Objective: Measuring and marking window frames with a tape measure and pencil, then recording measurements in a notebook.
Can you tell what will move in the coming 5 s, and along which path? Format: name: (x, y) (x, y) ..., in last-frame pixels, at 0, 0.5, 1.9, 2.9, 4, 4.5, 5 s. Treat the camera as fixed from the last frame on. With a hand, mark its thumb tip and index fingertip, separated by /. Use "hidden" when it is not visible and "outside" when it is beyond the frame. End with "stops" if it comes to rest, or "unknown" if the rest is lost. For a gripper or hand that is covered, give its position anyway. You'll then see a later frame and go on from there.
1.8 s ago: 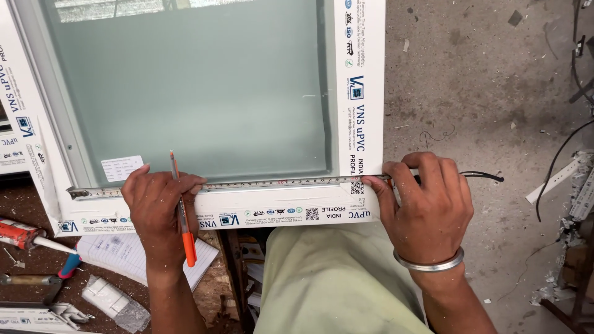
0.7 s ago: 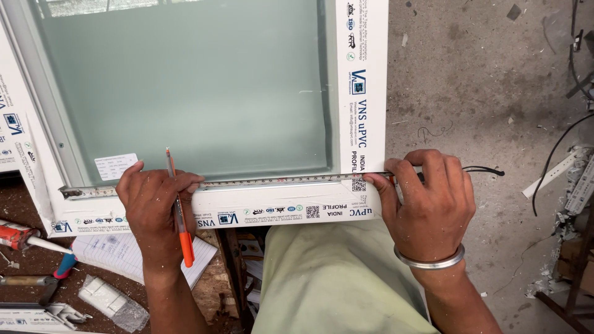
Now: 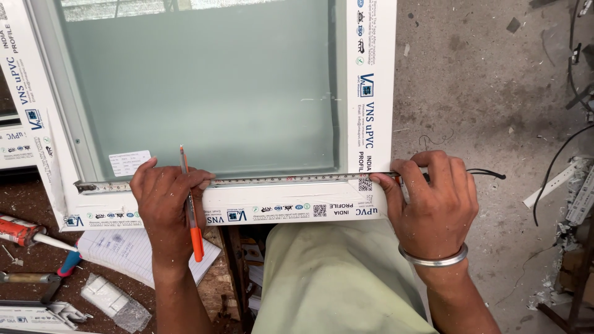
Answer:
orange pen: (191, 208) (191, 207) (145, 292) (148, 285) (148, 283) (145, 283) (140, 286)
tape measure with black strap: (277, 179) (276, 178) (112, 247) (167, 213) (160, 213) (159, 213) (155, 214)
left hand: (204, 176)/(209, 173) (205, 175)/(208, 173) (123, 275)/(117, 273) (127, 267)/(123, 270) (128, 264)/(124, 268) (126, 264)/(121, 267) (122, 265)/(116, 268)
right hand: (374, 175)/(396, 166) (375, 172)/(396, 164) (155, 313)/(144, 288) (175, 240)/(176, 231) (170, 240)/(170, 230) (170, 240)/(169, 230) (166, 242)/(167, 232)

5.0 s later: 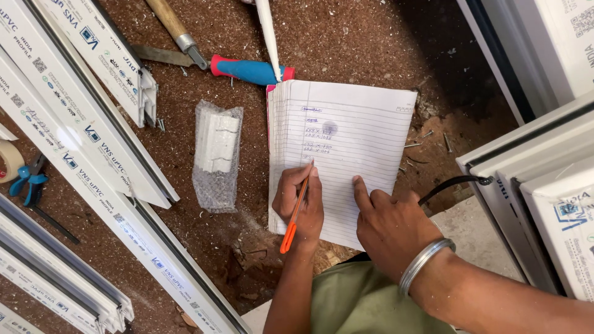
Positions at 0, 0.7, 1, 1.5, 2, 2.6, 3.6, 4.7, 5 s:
orange pen: (297, 209) (291, 216) (269, 227) (257, 239) (360, 299) outside outside outside outside
tape measure with black strap: (414, 207) (417, 196) (421, 200) (492, 309) outside outside outside outside outside
left hand: (312, 169)/(308, 166) (314, 180)/(308, 178) (282, 197)/(277, 188) (272, 214)/(279, 203) (342, 209)/(349, 200) outside outside outside outside
right hand: (378, 232)/(382, 219) (377, 221)/(368, 196) (374, 222)/(367, 200) (372, 264)/(371, 234) outside outside outside outside outside

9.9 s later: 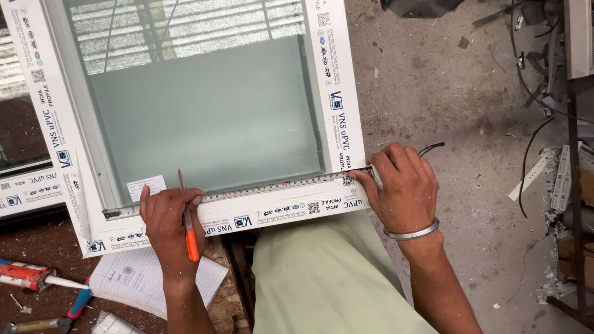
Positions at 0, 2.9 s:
right hand: (351, 173)/(370, 162) (377, 76)/(387, 78)

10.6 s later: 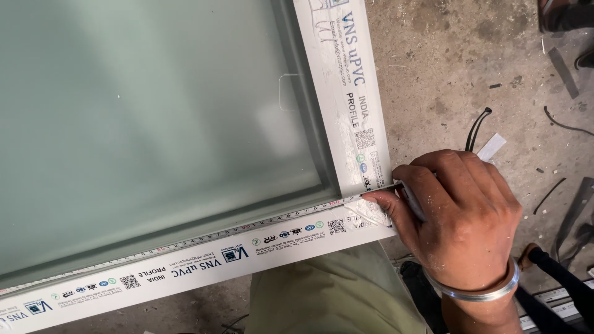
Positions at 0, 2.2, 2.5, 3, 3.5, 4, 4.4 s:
tape measure with black strap: (241, 228) (241, 227) (242, 224) (205, 220) (180, 236) (118, 272) (31, 279)
right hand: (367, 195)/(404, 176) (364, 195)/(402, 179) (368, 191)/(404, 180) (374, 193)/(411, 183) (386, 234)/(423, 222) (404, 228)/(435, 213) (173, 269)/(191, 239)

